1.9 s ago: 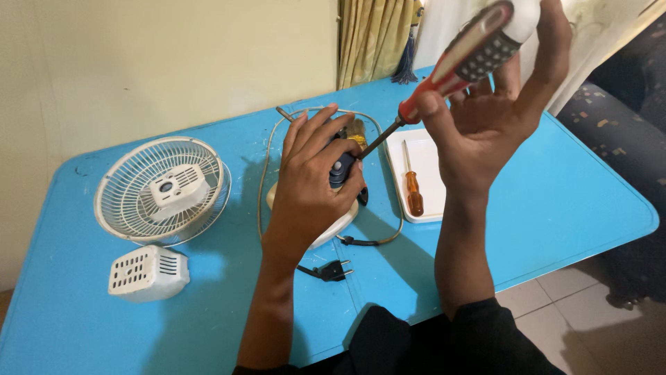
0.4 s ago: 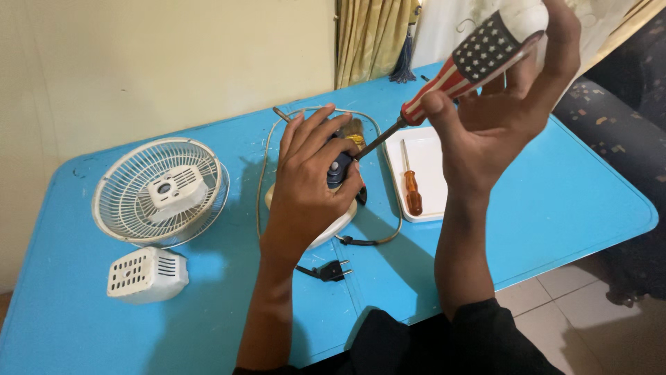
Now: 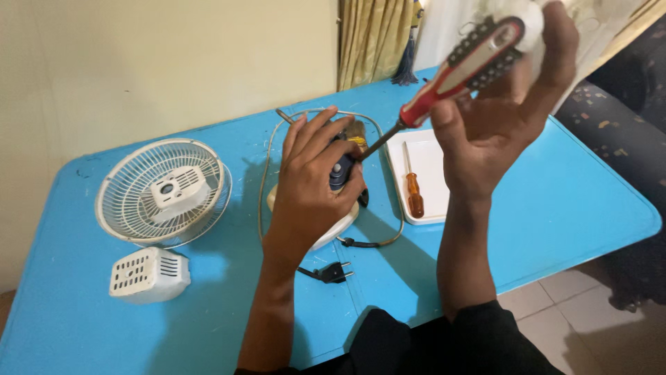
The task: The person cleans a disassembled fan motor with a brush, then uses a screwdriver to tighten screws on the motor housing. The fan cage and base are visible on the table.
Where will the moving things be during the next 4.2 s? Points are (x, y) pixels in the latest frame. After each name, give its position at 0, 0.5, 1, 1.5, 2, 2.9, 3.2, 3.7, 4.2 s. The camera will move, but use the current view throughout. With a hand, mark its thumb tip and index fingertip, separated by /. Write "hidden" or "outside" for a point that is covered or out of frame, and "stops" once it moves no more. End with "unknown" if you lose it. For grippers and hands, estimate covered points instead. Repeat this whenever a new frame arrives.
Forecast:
American flag pattern screwdriver: (458, 73) (469, 87) (455, 71) (458, 72) (460, 75) (431, 88) (426, 88) (413, 111) (407, 80)
left hand: (358, 167)/(356, 157) (360, 167)/(359, 156) (360, 169)/(358, 158) (358, 169)/(360, 157) (356, 169)/(356, 156) (319, 180)/(318, 161) (319, 180)/(318, 163) (319, 177)/(324, 165) (319, 175)/(325, 164)
right hand: (429, 105)/(579, 27) (433, 111)/(559, 48) (440, 96)/(566, 28) (430, 104)/(544, 42) (420, 103)/(557, 37) (403, 114)/(521, 56) (401, 117)/(515, 51) (384, 135)/(504, 44) (383, 117)/(486, 29)

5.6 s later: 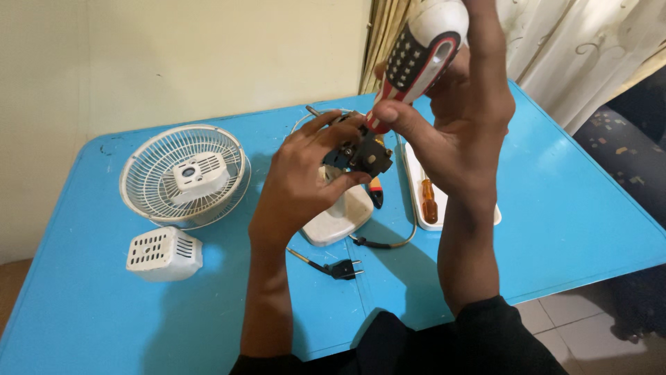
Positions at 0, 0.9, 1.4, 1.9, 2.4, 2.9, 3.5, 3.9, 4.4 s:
American flag pattern screwdriver: (406, 73) (402, 70) (410, 70) (446, 86) (440, 77) (439, 80) (448, 83) (457, 105) (449, 84)
left hand: (373, 180)/(363, 128) (381, 182)/(367, 113) (381, 187)/(368, 117) (383, 187)/(370, 117) (388, 190)/(374, 117) (364, 170)/(359, 146) (364, 171)/(357, 152) stops
right hand: (367, 105)/(471, 7) (380, 107)/(384, 50) (404, 104)/(489, 7) (410, 105)/(546, 32) (395, 117)/(536, 48) (407, 121)/(532, 56) (419, 118)/(536, 44) (419, 131)/(500, 52) (459, 106)/(544, 42)

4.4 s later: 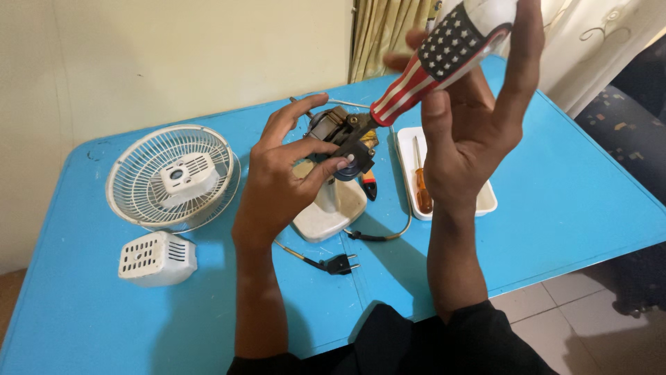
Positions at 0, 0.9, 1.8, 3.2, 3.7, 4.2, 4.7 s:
American flag pattern screwdriver: (429, 71) (436, 87) (430, 80) (426, 82) (420, 96) (349, 52) (336, 69)
left hand: (347, 166)/(339, 149) (342, 168)/(336, 149) (342, 168)/(336, 148) (339, 173)/(339, 149) (335, 180)/(340, 151) (334, 168)/(335, 148) (339, 183)/(341, 155)
right hand: (440, 95)/(528, 21) (485, 102)/(560, 45) (431, 104)/(504, 69) (454, 99)/(520, 44) (417, 101)/(513, 62) (386, 33)/outside (345, 89)/outside

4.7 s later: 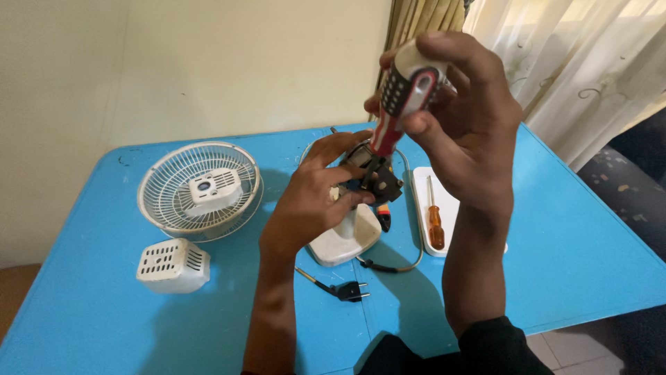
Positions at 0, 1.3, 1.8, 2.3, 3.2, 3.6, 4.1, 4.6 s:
American flag pattern screwdriver: (399, 106) (456, 126) (471, 143) (483, 133) (475, 136) (478, 137) (479, 141) (479, 146)
left hand: (372, 204)/(376, 179) (363, 192)/(372, 175) (371, 188)/(383, 177) (378, 199)/(381, 180) stops
right hand: (406, 123)/(430, 48) (444, 133)/(532, 86) (474, 153)/(563, 115) (469, 148)/(567, 112) (461, 150)/(575, 103) (433, 147)/(563, 105) (448, 162)/(578, 105) (461, 165)/(562, 101)

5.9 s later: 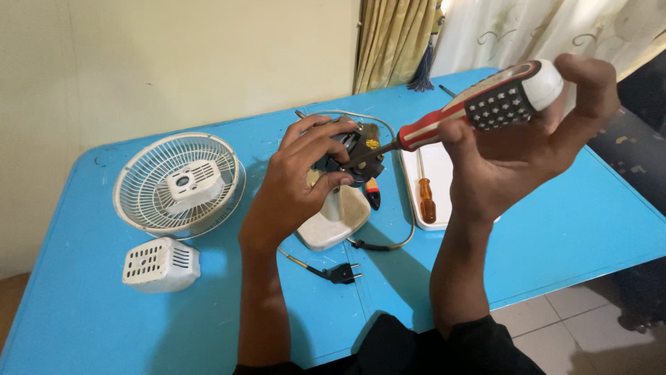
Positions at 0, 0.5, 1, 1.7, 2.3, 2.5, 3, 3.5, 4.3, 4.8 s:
American flag pattern screwdriver: (466, 110) (464, 107) (467, 104) (463, 89) (467, 100) (467, 99) (469, 100) (470, 94) (471, 103) (468, 90)
right hand: (448, 120)/(558, 70) (455, 127)/(549, 57) (488, 109)/(583, 46) (483, 102)/(563, 42) (497, 107)/(573, 63) (503, 105)/(586, 49) (508, 96)/(576, 38) (497, 100)/(573, 38) (499, 116)/(568, 47) (497, 102)/(569, 41)

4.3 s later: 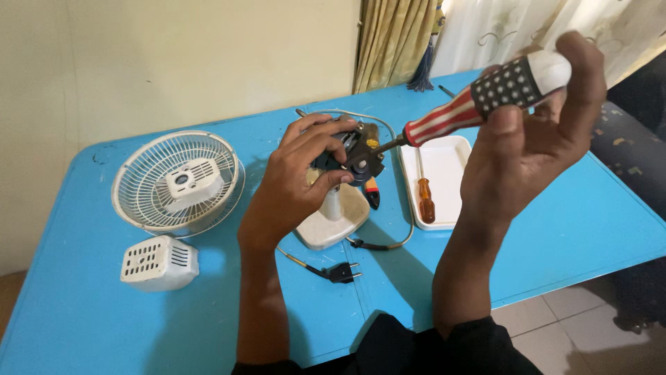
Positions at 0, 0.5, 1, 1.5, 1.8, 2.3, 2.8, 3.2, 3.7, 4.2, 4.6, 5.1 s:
American flag pattern screwdriver: (473, 104) (471, 91) (490, 86) (506, 81) (504, 82) (488, 91) (492, 86) (490, 83) (490, 79) (489, 80) (490, 89) (490, 74)
left hand: (354, 180)/(339, 166) (353, 179)/(338, 164) (355, 179)/(338, 165) (354, 178)/(342, 157) (357, 180)/(345, 158) (379, 188)/(361, 149) (378, 176)/(376, 153) (382, 166)/(378, 151) stops
right hand: (502, 117)/(570, 50) (499, 103)/(572, 43) (494, 98)/(584, 40) (513, 88)/(618, 31) (509, 89)/(618, 33) (500, 100)/(609, 49) (470, 97)/(601, 44) (463, 105)/(596, 52) (466, 101)/(600, 37) (452, 108)/(597, 31) (448, 108)/(608, 45) (455, 97)/(598, 30)

